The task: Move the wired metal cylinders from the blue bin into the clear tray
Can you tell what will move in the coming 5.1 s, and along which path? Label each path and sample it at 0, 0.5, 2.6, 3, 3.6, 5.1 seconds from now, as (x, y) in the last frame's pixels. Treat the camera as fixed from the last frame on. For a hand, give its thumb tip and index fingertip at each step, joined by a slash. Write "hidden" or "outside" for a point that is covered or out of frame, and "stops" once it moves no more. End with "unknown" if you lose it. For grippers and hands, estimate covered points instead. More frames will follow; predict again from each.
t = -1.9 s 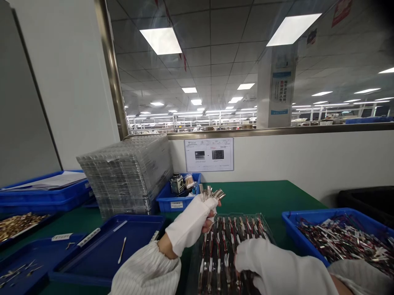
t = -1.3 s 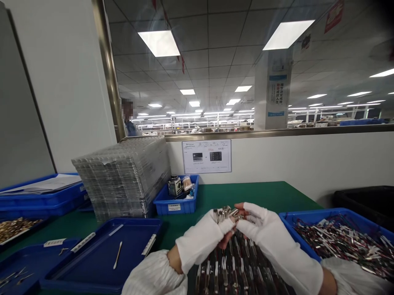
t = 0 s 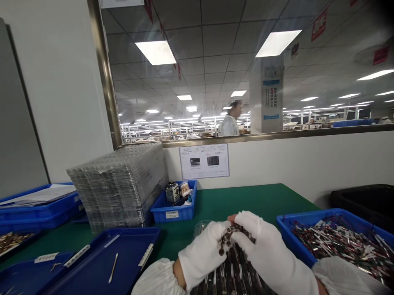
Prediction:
small bunch of wired metal cylinders: (229, 238) (229, 235) (229, 230) (225, 225) (246, 275) (230, 237)
wired metal cylinder: hidden hidden (260, 234) (271, 253) hidden hidden
left hand: (230, 240)/(243, 242) (238, 233)/(242, 249) (245, 231)/(251, 236) (235, 230)/(236, 229) (249, 277)/outside (233, 233)/(242, 242)
right hand: (237, 232)/(228, 221) (237, 226)/(233, 227) (269, 253)/(259, 239) (285, 259)/(291, 274) (281, 276)/outside (238, 238)/(230, 231)

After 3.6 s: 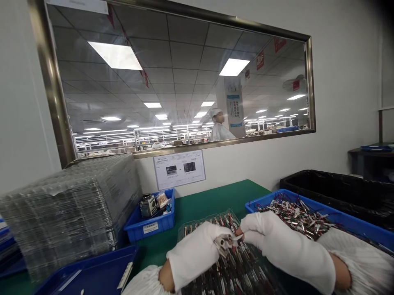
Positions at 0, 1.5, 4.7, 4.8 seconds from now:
small bunch of wired metal cylinders: (224, 243) (211, 224) hidden hidden
left hand: (226, 243)/(226, 257) (213, 219)/(220, 224) (239, 253)/(236, 227) (253, 246)/(246, 216)
right hand: (245, 233)/(249, 247) (217, 222)/(210, 219) (335, 257)/(301, 211) (307, 250)/(283, 204)

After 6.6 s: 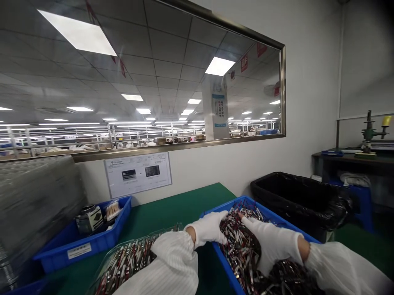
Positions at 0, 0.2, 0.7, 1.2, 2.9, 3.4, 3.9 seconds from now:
large bunch of wired metal cylinders: (234, 227) (238, 228) (249, 218) (241, 233) (239, 201) (226, 196) (242, 203)
left hand: (227, 244)/(231, 214) (238, 238)/(240, 224) (239, 221)/(240, 208) (240, 251)/(243, 240) (242, 187)/(243, 189) (224, 182)/(227, 187) (243, 186)/(239, 180)
right hand: (268, 266)/(243, 214) (248, 246)/(236, 224) (263, 227)/(248, 209) unknown

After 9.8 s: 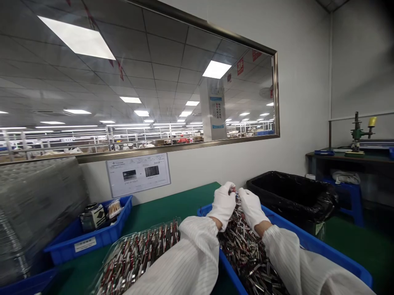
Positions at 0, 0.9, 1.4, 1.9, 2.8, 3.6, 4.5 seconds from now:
large bunch of wired metal cylinders: (236, 197) (223, 213) (221, 213) (217, 216) (221, 215) (225, 213) (219, 214)
left hand: (235, 194)/(238, 191) (235, 217)/(236, 207) unknown

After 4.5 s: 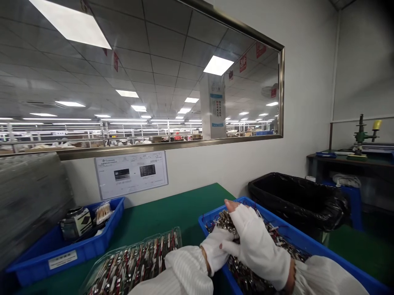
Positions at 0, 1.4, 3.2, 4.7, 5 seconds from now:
large bunch of wired metal cylinders: (230, 229) (225, 216) (233, 228) stops
right hand: (226, 241)/(229, 203) (239, 220)/(239, 222) (230, 248)/(232, 205) (232, 248)/(230, 211) (232, 249)/(231, 209)

